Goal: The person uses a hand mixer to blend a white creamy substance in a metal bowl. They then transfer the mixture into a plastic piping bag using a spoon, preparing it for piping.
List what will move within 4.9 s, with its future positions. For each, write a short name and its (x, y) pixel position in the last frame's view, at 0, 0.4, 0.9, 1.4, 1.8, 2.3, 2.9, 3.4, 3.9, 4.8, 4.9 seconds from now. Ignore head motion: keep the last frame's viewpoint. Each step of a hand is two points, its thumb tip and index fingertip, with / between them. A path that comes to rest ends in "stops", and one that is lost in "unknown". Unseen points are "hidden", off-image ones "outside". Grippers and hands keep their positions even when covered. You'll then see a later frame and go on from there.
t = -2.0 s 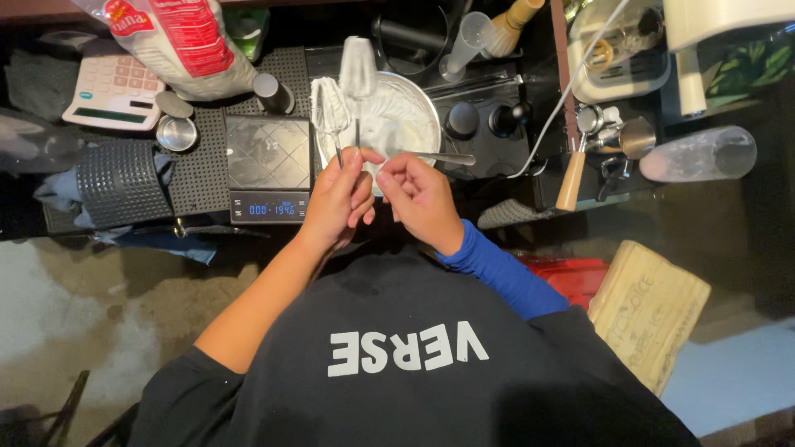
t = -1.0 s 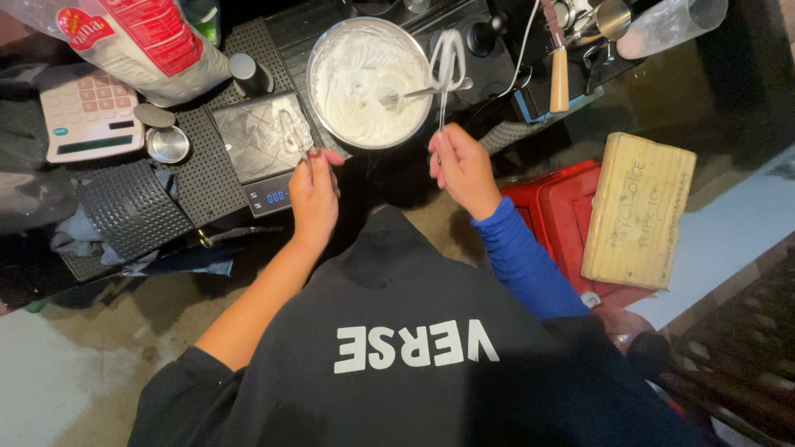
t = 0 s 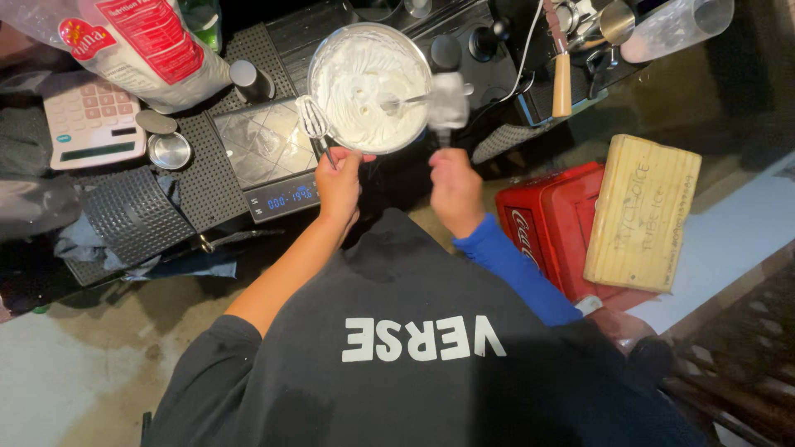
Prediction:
metal mixer beater: (446, 107) (410, 113) (387, 116) (390, 117) (392, 113) (437, 147) (387, 96) (354, 111) (604, 252) hidden hidden
metal mixer beater: (314, 124) (313, 128) (313, 122) (314, 122) (313, 117) (308, 117) (233, 107) (167, 115) (358, 123) (411, 160) (413, 144)
metal bowl of white cream: (370, 88) (364, 91) (363, 81) (361, 88) (362, 85) (325, 90) stops
left hand: (357, 153)/(354, 156) (357, 153)/(351, 158) (357, 151)/(352, 157) (357, 148)/(352, 153) (358, 140)/(355, 145) (334, 162)/(332, 166) (278, 148)/(281, 153) (206, 157)/(221, 163) (349, 167)/(358, 171) (406, 204)/(418, 196) (389, 188)/(394, 171)
right hand: (437, 159)/(432, 158) (420, 164)/(419, 161) (411, 165)/(411, 167) (411, 163)/(412, 165) (411, 155)/(407, 167) (457, 208)/(453, 231) (401, 172)/(394, 179) (375, 170)/(374, 190) (573, 269)/(560, 270) (397, 222)/(392, 223) (405, 210)/(399, 211)

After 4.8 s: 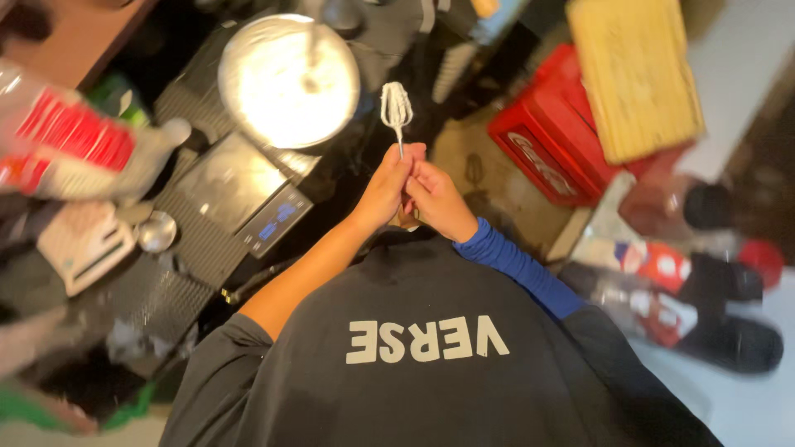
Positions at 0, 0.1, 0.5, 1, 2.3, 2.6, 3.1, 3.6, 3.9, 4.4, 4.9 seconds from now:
metal mixer beater: (397, 114) (394, 98) (415, 98) (361, 103) (350, 101) (354, 91) (348, 102) (346, 76) (348, 96) (344, 106) (345, 111)
metal bowl of white cream: (289, 82) (289, 82) (289, 82) (287, 72) (281, 88) (286, 91) (285, 88) (285, 90) (293, 94) (294, 89) (300, 96)
metal spoon: (312, 56) (312, 56) (333, 60) (284, 87) (286, 91) hidden hidden hidden hidden hidden hidden
left hand: (406, 158)/(419, 147) (384, 148)/(386, 131) (357, 16)/outside (284, 72)/(268, 73) (277, 66)/(271, 63) stops
right hand: (406, 179)/(402, 182) (410, 165)/(406, 168) (434, 154)/(429, 160) (393, 147)/(392, 148) (386, 139)/(386, 138) (388, 136)/(387, 135) (387, 136)/(388, 137) (386, 133)/(385, 134) (387, 136)/(388, 139) (382, 144)/(386, 147) (379, 141)/(380, 145)

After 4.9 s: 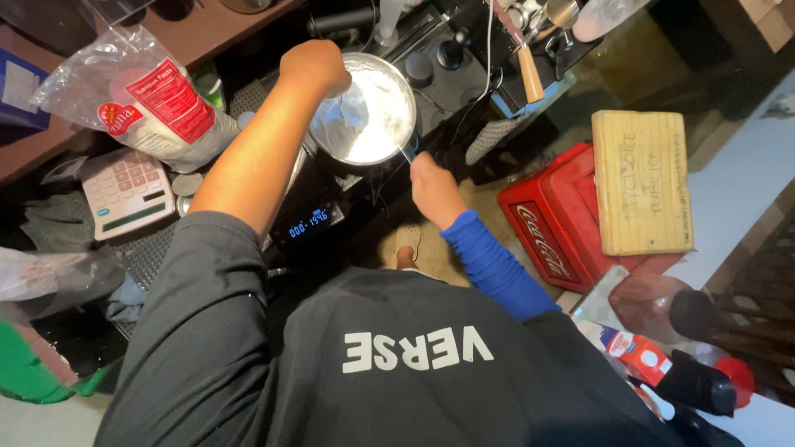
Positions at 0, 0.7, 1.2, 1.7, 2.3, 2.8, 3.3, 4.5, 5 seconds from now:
metal mixer beater: (394, 132) (393, 129) outside hidden hidden hidden hidden hidden hidden
metal bowl of white cream: (359, 109) (326, 119) (345, 92) stops
black textured rubber mat: hidden hidden hidden hidden (170, 258) (170, 258) (170, 258) (88, 217) (96, 219)
tall clear plastic cup: (75, 278) (75, 278) (75, 278) (75, 278) (75, 278) (75, 278) (75, 278) outside outside
clear plastic piping bag with orange print: (30, 276) (30, 276) (30, 276) (30, 276) (30, 276) (30, 276) (30, 276) outside outside
left hand: (333, 77)/(328, 71) (302, 86)/(300, 78) unknown
right hand: (420, 164)/(419, 168) (431, 171)/(436, 190) outside (534, 233)/(546, 211) (376, 89)/(375, 79) (403, 102)/(395, 79) (267, 200)/(259, 183) (10, 254)/(19, 234) (151, 256)/(140, 242)

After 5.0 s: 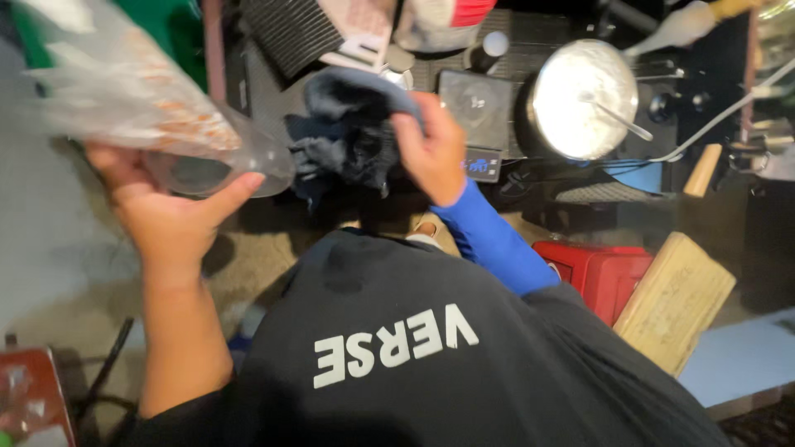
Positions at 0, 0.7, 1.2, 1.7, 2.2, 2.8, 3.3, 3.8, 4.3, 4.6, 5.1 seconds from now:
black textured rubber mat: (291, 31) (291, 31) (291, 31) (291, 31) (412, 93) (505, 124) (532, 128) (564, 135) (638, 153) stops
blue-gray cloth: (348, 124) (423, 148) (359, 138) (388, 142) (388, 142) (388, 142) (388, 142) (388, 142) (388, 142) (311, 121) (400, 149)
tall clear plastic cup: (221, 161) (291, 141) (219, 138) (325, 121) (307, 164) (434, 136) (523, 134) (605, 130) (709, 139) stops
clear plastic piping bag with orange print: (137, 89) (260, 59) (182, 96) (289, 46) (264, 94) (467, 50) (573, 76) (662, 110) (753, 156) stops
left hand: (247, 184)/(114, 124) (312, 166)/(216, 87) (241, 172)/(153, 116) (333, 154)/(204, 51) (319, 186)/(187, 113) (422, 162)/(341, 54) (482, 165)/(439, 54) (538, 159)/(542, 54) (516, 110)/(498, 45) (333, 139)/(310, 110) (344, 133)/(342, 142)
right hand: (407, 121)/(410, 102) (447, 127)/(472, 108) (352, 93)/(354, 92) (378, 90)/(388, 81) (460, 89)/(464, 75) (540, 114)/(541, 109) (507, 149)/(514, 127) (595, 163)/(596, 152) (635, 133)/(618, 135) (508, 211)/(506, 209) (375, 133)/(356, 123)

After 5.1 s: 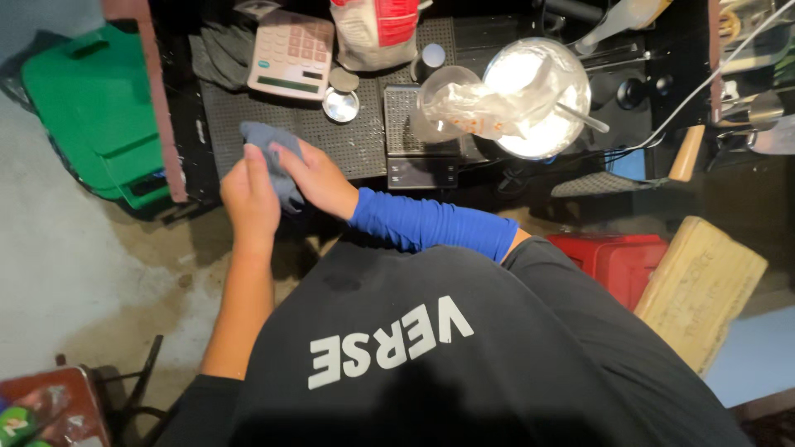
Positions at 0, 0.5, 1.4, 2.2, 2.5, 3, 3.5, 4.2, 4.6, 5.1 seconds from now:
blue-gray cloth: (276, 159) (237, 148) (245, 135) stops
clear plastic piping bag with orange print: (491, 109) (491, 109) (491, 109) (574, 100) (557, 92) (557, 85) (551, 82) (543, 73) (499, 88) (476, 97)
left hand: (250, 151)/(260, 159) (222, 181)/(266, 141) (411, 170)/(395, 170) (504, 97)/(494, 76) (498, 95)/(479, 67) (464, 84)/(462, 64) (467, 92)/(456, 61) (420, 96)/(462, 41) (406, 122)/(426, 40) (400, 140)/(415, 64)
right hand: (273, 147)/(262, 139) (233, 169)/(236, 144) (522, 173)/(518, 174) (521, 106)/(522, 116) (512, 85)/(506, 86) (518, 74)/(510, 68) (510, 77)/(513, 65) (504, 92)/(515, 64) (489, 123)/(489, 67) (493, 118)/(488, 84)

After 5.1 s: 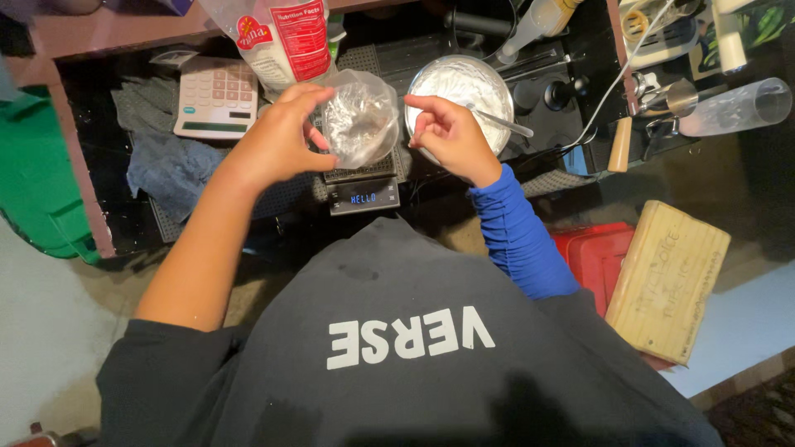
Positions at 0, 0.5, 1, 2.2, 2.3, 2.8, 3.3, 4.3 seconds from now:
metal bowl of white cream: (460, 106) (460, 106) (460, 106) (460, 106) (460, 106) (460, 106) (460, 106) (526, 84)
metal spoon: (499, 122) (499, 122) (499, 122) (499, 122) (499, 122) (499, 122) (499, 122) (550, 47)
blue-gray cloth: (171, 171) (171, 171) (171, 171) (171, 171) (171, 171) (171, 171) (212, 176) (304, 115)
tall clear plastic cup: (361, 130) (361, 130) (365, 136) (363, 145) (362, 146) (381, 129) stops
clear plastic piping bag with orange print: (360, 118) (365, 126) (363, 137) (363, 141) (362, 142) (382, 122) stops
left hand: (330, 163)/(334, 93) (339, 171)/(337, 104) (349, 176)/(338, 119) (368, 193)/(336, 118) (368, 194)/(336, 118) (315, 172)/(285, 118) (224, 196)/(212, 193) (468, 157)/(447, 139)
right hand: (416, 133)/(407, 104) (407, 121)/(407, 130) (399, 142)/(396, 150) (396, 156)/(397, 159) (395, 156)/(398, 158) (412, 161)/(399, 160) (448, 207)/(446, 196) (522, 72)/(520, 68)

